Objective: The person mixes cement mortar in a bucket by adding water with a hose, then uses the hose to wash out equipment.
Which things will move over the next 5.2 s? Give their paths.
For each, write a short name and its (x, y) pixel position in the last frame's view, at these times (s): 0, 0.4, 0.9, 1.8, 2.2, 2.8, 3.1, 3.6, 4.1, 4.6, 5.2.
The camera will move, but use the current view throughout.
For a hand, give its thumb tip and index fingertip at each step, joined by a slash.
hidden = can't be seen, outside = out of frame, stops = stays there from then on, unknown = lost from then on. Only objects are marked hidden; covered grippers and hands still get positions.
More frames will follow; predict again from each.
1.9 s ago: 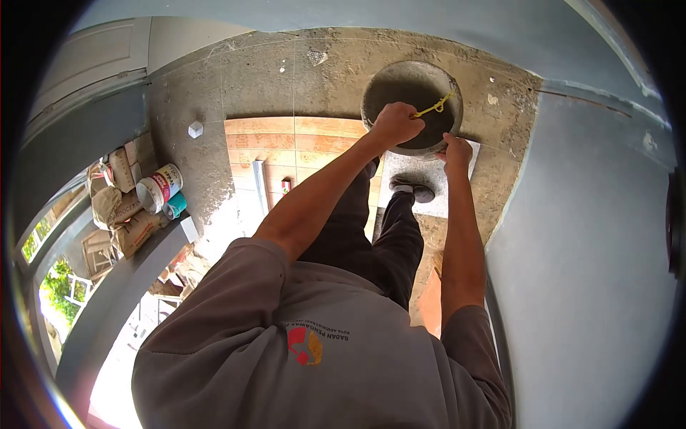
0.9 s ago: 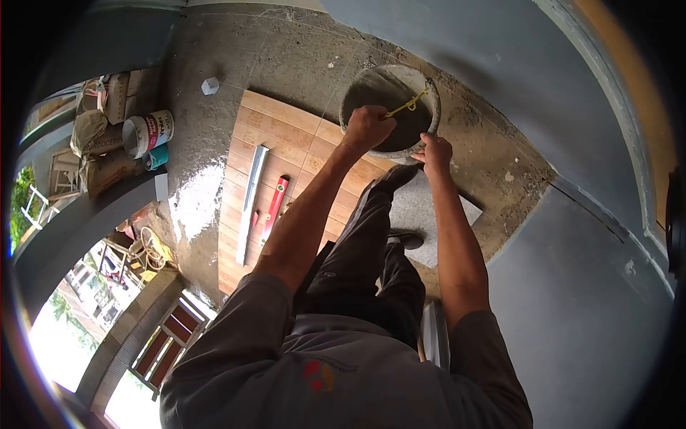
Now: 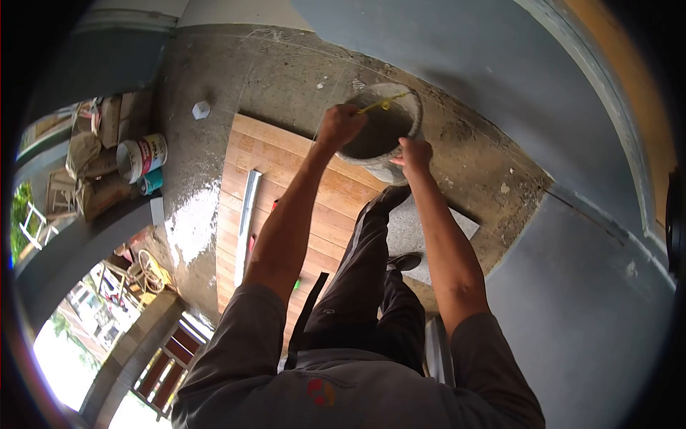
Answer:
grey bucket with yellow handle: (379, 129) (389, 121) (447, 199) (426, 368) (390, 385) (349, 404) (350, 415) (374, 421) (385, 417) (387, 418) (393, 417)
left hand: (363, 117)/(358, 119) (375, 126)/(368, 129) (449, 230)/(439, 226) (425, 388)/(427, 384) (383, 404)/(388, 401) (346, 419)/(350, 415) outside/(349, 425) outside outside/(384, 428) outside/(387, 428) outside/(392, 428)
right hand: (401, 138)/(402, 144) (408, 144)/(410, 149) (451, 237)/(448, 240) (394, 357)/(391, 352) (358, 371)/(355, 366) (326, 392)/(324, 389) (331, 408)/(329, 406) (355, 419)/(355, 418) (370, 419)/(370, 418) (373, 421)/(373, 419) (379, 421)/(378, 419)

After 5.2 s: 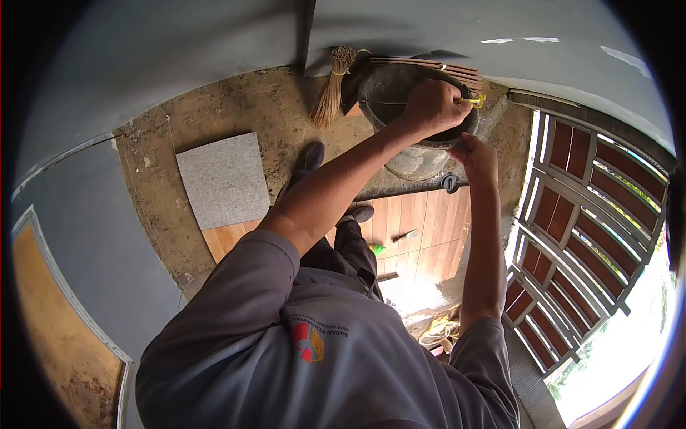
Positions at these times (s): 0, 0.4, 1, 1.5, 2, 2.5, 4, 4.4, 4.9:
grey bucket with yellow handle: (418, 118) (421, 116) (428, 120) (447, 119) (465, 116) (489, 117) (513, 115) (510, 116) (497, 115)
left hand: (468, 104)/(449, 109) (469, 98)/(451, 105) (478, 103)/(460, 108) (493, 104)/(477, 108) (509, 100)/(493, 105) (527, 101)/(513, 106) (545, 100)/(534, 103) (541, 102)/(530, 106) (528, 100)/(516, 107)
right hand: (466, 133)/(461, 137) (469, 130)/(464, 133) (473, 133)/(469, 135) (489, 129)/(485, 131) (502, 124)/(498, 126) (520, 123)/(517, 125) (538, 116)/(536, 119) (535, 118)/(532, 120) (524, 119)/(521, 123)

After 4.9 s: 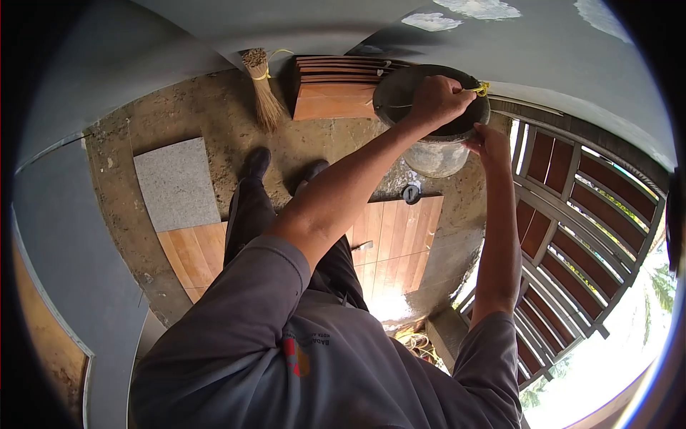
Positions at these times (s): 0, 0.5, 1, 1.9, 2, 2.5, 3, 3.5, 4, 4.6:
grey bucket with yellow handle: (433, 118) (395, 123) (348, 126) (346, 136) (342, 134) (305, 134) (363, 133) (425, 131) (461, 132) (459, 123)
left hand: (473, 94)/(456, 106) (436, 89)/(416, 105) (379, 93)/(365, 111) (376, 105)/(359, 126) (368, 102)/(351, 125) (325, 96)/(313, 120) (402, 107)/(383, 126) (467, 106)/(448, 119) (501, 112)/(484, 120) (497, 107)/(480, 115)
right hand: (477, 124)/(473, 128) (452, 121)/(449, 126) (416, 120)/(414, 126) (413, 130)/(412, 135) (408, 128)/(408, 134) (379, 126)/(377, 134) (428, 135)/(425, 142) (477, 136)/(474, 142) (501, 138)/(499, 141) (500, 128)/(497, 132)

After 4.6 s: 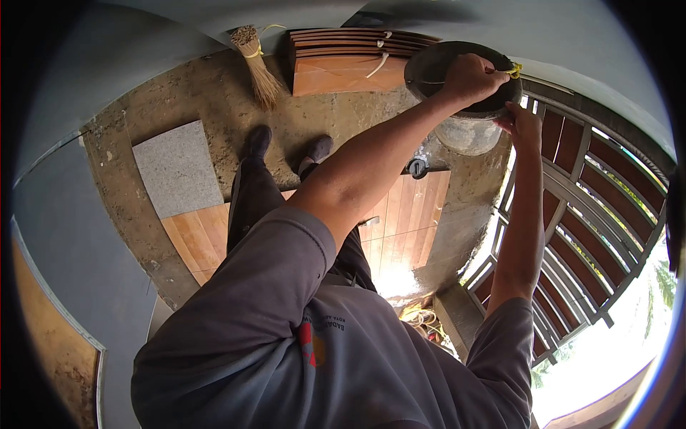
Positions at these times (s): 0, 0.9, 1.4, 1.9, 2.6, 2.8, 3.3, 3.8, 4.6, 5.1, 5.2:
grey bucket with yellow handle: (464, 95) (434, 93) (480, 89) (440, 80) (391, 81) (438, 82) (487, 85) (454, 139) (401, 226) (419, 249) (422, 251)
left hand: (505, 78)/(487, 87) (481, 67)/(461, 80) (510, 66)/(494, 76) (471, 66)/(451, 81) (414, 46)/(393, 71) (456, 49)/(437, 69) (515, 94)/(499, 104) (508, 120)/(479, 119) (430, 203)/(414, 204) (460, 238)/(445, 241) (466, 240)/(453, 243)
right hand: (508, 102)/(505, 106) (488, 97)/(486, 103) (518, 89)/(517, 94) (484, 80)/(483, 85) (446, 72)/(447, 79) (480, 73)/(480, 81) (519, 89)/(516, 97) (474, 162)/(469, 163) (328, 309)/(324, 309) (370, 329)/(367, 329) (370, 329)/(367, 329)

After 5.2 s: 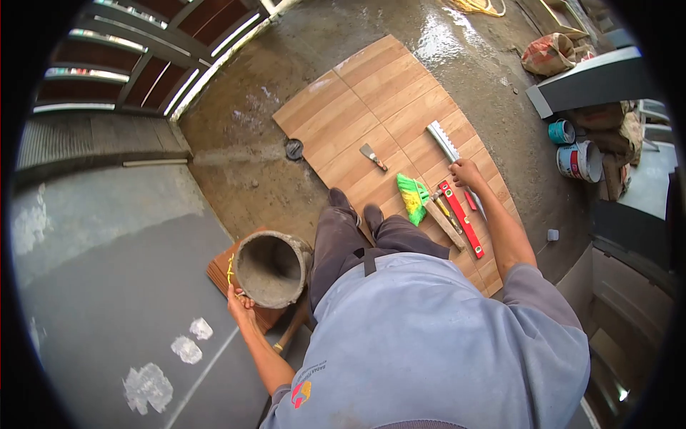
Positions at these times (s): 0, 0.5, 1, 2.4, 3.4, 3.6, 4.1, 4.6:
grey bucket with yellow handle: (272, 268) (263, 199) (272, 92) outside outside outside outside outside
left hand: (228, 284)/(238, 292) (227, 188)/(232, 197) (247, 62)/(247, 70) outside outside outside outside outside
right hand: (451, 168)/(452, 172) (470, 171)/(470, 176) (472, 152)/(470, 156) (554, 57)/(553, 58) (551, 7)/(551, 9) (545, 1)/(545, 3) outside outside

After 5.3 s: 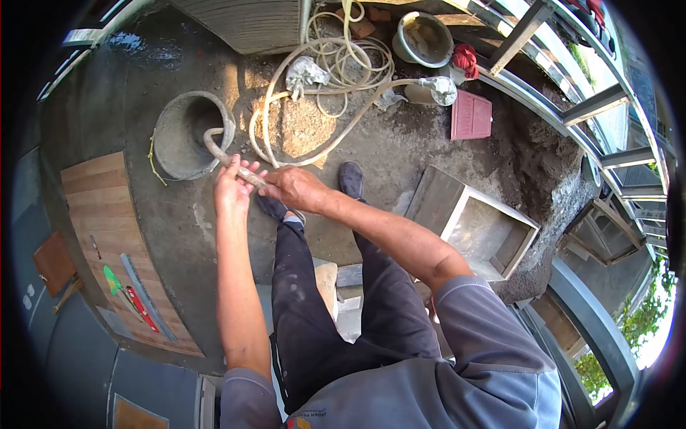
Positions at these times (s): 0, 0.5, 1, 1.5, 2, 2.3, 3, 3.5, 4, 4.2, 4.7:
coiled pale yellow water hose: (268, 134) (284, 172) (267, 180) (243, 197) (238, 183) (204, 210) (168, 231) (133, 267) (163, 216) (175, 221) (223, 179)
left hand: (235, 156)/(238, 156) (240, 165)/(242, 166) (234, 184)/(236, 179) (244, 247)/(243, 235) (233, 254)/(235, 241) (199, 214)/(203, 209) (157, 189)/(171, 175) (138, 162)/(146, 153) (173, 294)/(179, 292) (203, 335)/(209, 331) (232, 379)/(236, 371)
right hand: (271, 185)/(278, 181) (426, 78)/(437, 91) (434, 86)/(438, 81) (191, 129)/(191, 133) (172, 135)/(180, 130) (186, 171)/(200, 166) (166, 259)/(168, 219) (165, 297)/(160, 262) (133, 206)/(140, 186) (126, 212)/(137, 193) (157, 175)/(167, 161)

